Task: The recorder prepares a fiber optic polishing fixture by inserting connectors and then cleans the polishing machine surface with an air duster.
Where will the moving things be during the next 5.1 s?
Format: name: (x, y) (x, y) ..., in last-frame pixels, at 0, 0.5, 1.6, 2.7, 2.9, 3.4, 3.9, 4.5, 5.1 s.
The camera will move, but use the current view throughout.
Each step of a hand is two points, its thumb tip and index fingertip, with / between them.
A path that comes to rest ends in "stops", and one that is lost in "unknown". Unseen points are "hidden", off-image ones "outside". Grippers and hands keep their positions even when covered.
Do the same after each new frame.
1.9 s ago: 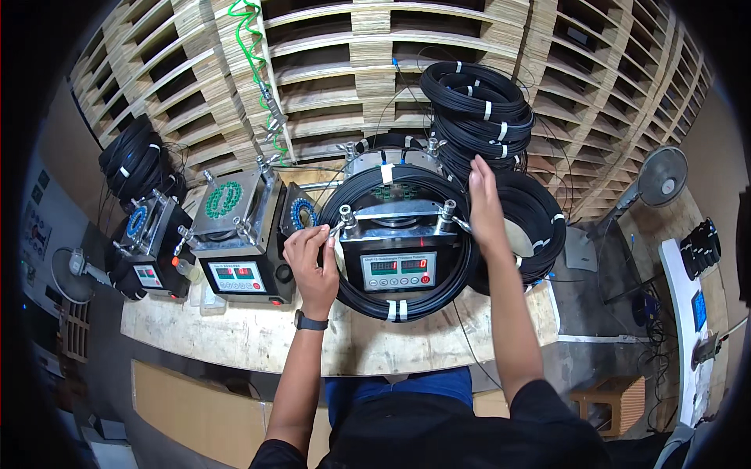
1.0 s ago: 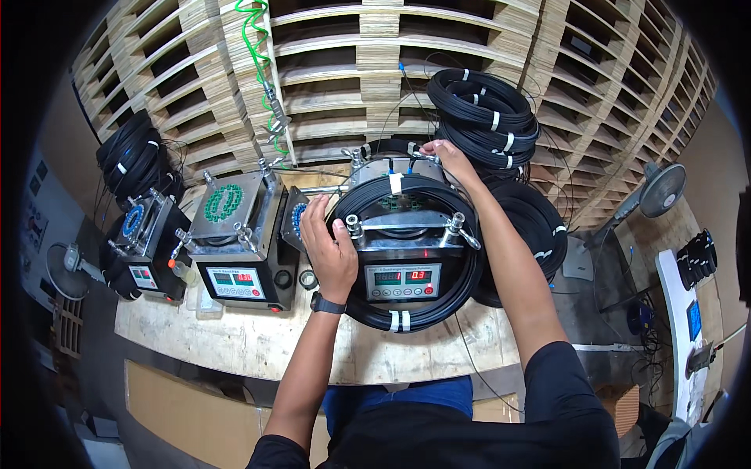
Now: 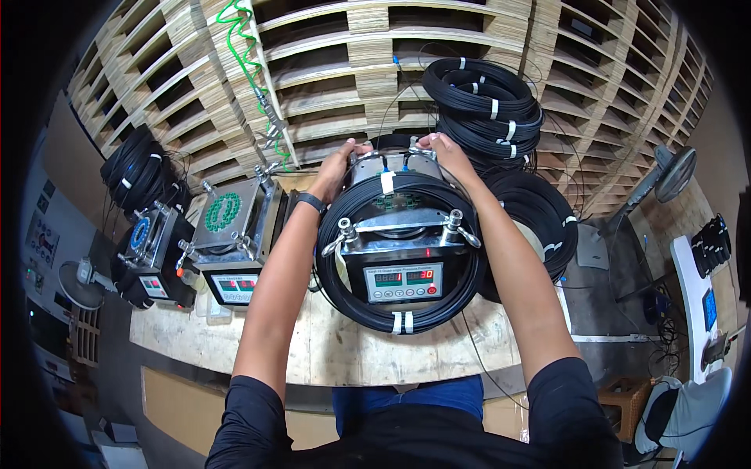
left hand: (350, 142)/(368, 151) (312, 196)/(306, 208) (326, 238)/(342, 269) (350, 251)/(344, 263) (381, 237)/(366, 247) (384, 242)/(372, 249) (379, 219)/(364, 232) (386, 165)/(378, 158) (381, 163)/(379, 158)
right hand: (429, 134)/(419, 143) (430, 135)/(419, 143) (489, 165)/(492, 175) (465, 244)/(475, 237) (464, 241)/(476, 236) (427, 243)/(444, 235) (420, 218)/(429, 208) (407, 165)/(407, 157) (398, 152)/(408, 150)

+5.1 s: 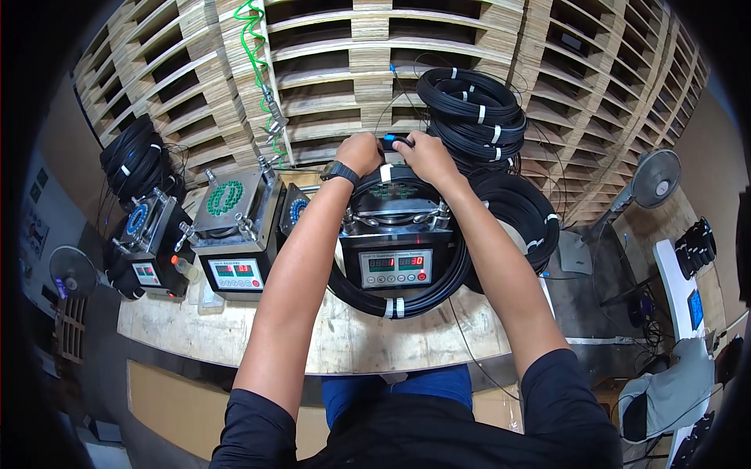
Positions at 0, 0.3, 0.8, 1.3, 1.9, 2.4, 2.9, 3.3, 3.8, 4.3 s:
coiled black fiber cable with white tape: (393, 240) (396, 239) (398, 239) (399, 238) (393, 233) (391, 230) (399, 211) (401, 345) (401, 375) (400, 368)
left hand: (379, 158)/(377, 154) (391, 151)/(387, 146) (390, 155)/(387, 138) (379, 155)/(386, 152) (380, 193)/(381, 162) (381, 183)/(385, 156) (386, 162)/(388, 127) (388, 288)/(383, 267) (386, 326)/(382, 313) (384, 319)/(381, 307)
right hand: (396, 148)/(405, 147) (408, 139)/(407, 145) (405, 153)/(401, 146) (406, 157)/(401, 153) (411, 182)/(405, 159) (412, 183)/(407, 154) (424, 155)/(415, 120) (414, 281)/(409, 260) (408, 319)/(412, 307) (412, 319)/(410, 302)

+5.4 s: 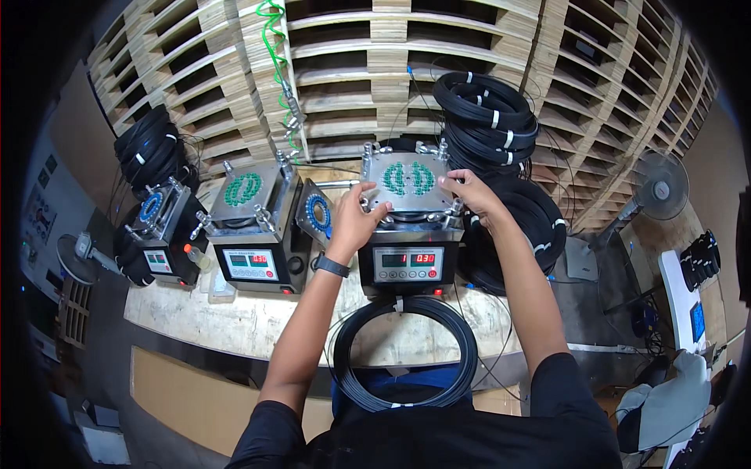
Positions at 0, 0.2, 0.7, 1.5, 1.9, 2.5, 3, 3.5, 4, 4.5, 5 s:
metal polishing fixture plate with green sockets: (408, 179) (412, 168) (391, 162) (359, 151) (360, 144) stops
metal air gun on green hose: (291, 111) (291, 111) (291, 111) (291, 111) (291, 111) (291, 117) (289, 113) (308, 183) (451, 167) (426, 172) (422, 158)
left hand: (389, 204)/(372, 188) (386, 182)/(374, 177) (369, 192)/(362, 196) (382, 207)/(351, 185) (316, 142)/(315, 141) (281, 132)/(274, 119) (284, 116)/(282, 119) (272, 193)/(267, 184) (374, 196)/(354, 168) (373, 199)/(359, 174) (373, 200)/(359, 174)
right hand: (444, 176)/(447, 180) (441, 167)/(439, 163) (410, 139)/(401, 138) (349, 115)/(358, 116) (428, 175)/(432, 177) (438, 168)/(435, 176) (434, 170)/(433, 180) (405, 168)/(404, 159) (422, 185)/(410, 168) (397, 184)/(400, 178) (398, 163)/(402, 153)

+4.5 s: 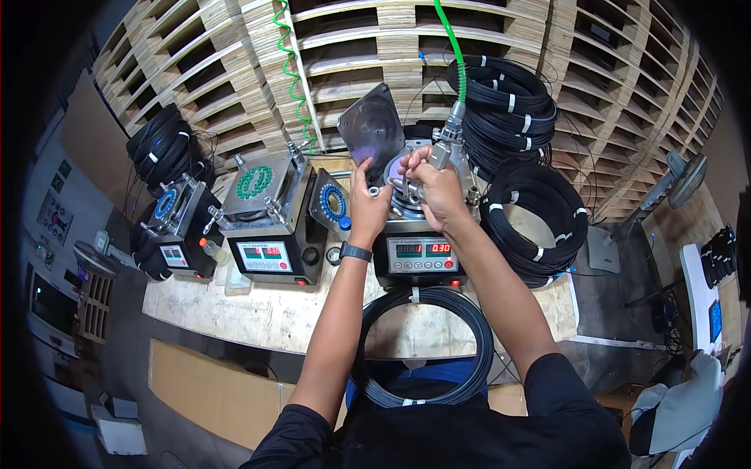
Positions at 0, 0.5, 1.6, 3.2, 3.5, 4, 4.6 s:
metal air gun on green hose: (438, 156) (433, 141) (409, 139) (409, 105) (420, 113) (430, 143) (439, 156)
left hand: (385, 185)/(370, 160) (385, 186)/(370, 160) (386, 187)/(375, 160) (389, 188)/(373, 163) (389, 189)/(373, 163) (389, 189)/(388, 173) (387, 190)/(390, 172)
right hand: (408, 169)/(411, 163) (409, 148)/(413, 138) (394, 154)/(397, 146) (396, 108)/(402, 98) (407, 128)/(409, 126) (423, 168)/(424, 159) (434, 186)/(434, 178)

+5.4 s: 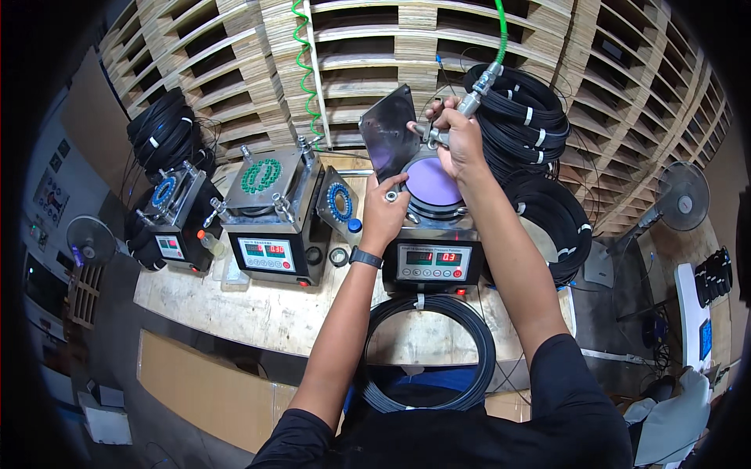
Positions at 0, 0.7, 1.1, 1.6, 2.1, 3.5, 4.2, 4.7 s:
metal air gun on green hose: (455, 117) (456, 122) (469, 130) (471, 130) (478, 129) (449, 154) (458, 159) (453, 159)
round purple polishing pad with black underside: (433, 182) (433, 182) (433, 182) (436, 180) (411, 142) (406, 148) stops
left hand: (403, 194)/(406, 177) (404, 194)/(404, 179) (397, 190)/(386, 182) (442, 204)/(439, 180) (408, 157)/(406, 136) (401, 172)/(389, 140) stops
right hand: (435, 120)/(444, 107) (436, 135)/(436, 132) (461, 142)/(460, 135) (461, 141)/(461, 136) (463, 140)/(462, 134) (420, 162)/(422, 153) (434, 179)/(434, 167) (427, 178)/(431, 166)

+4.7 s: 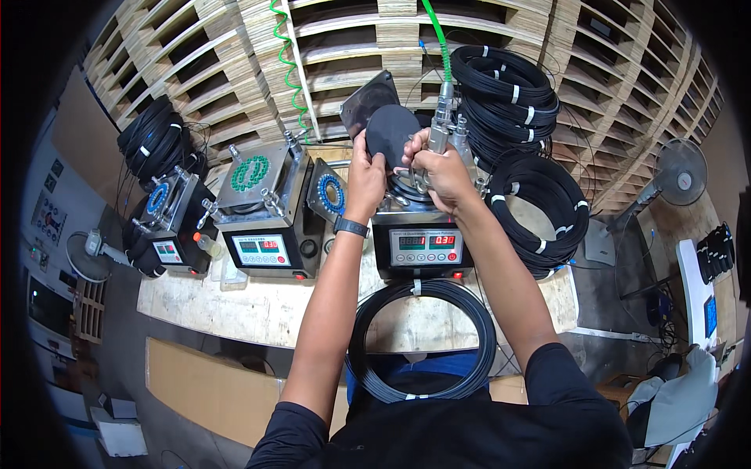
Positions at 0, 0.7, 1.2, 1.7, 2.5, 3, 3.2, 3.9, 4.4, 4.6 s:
metal air gun on green hose: (437, 141) (459, 119) (453, 141) (427, 148) (472, 149) (469, 144) (466, 139) (435, 129) (455, 130) (458, 121)
round purple polishing pad with black underside: (393, 136) (392, 140) (387, 135) (377, 133) stops
left hand: (380, 157)/(372, 131) (376, 155)/(370, 129) (373, 154)/(365, 127) (368, 155)/(354, 126) (368, 156)/(354, 125) (369, 156)/(354, 125) (369, 155)/(355, 125) (369, 158)/(354, 130) stops
right hand: (411, 162)/(414, 149) (433, 120)/(443, 110) (436, 155)/(434, 147) (399, 159)/(402, 153) (446, 151)/(454, 146) (443, 145)/(454, 138) (441, 138)/(453, 132) (411, 136)/(417, 128) (440, 150)/(440, 144) (435, 137)/(440, 130)

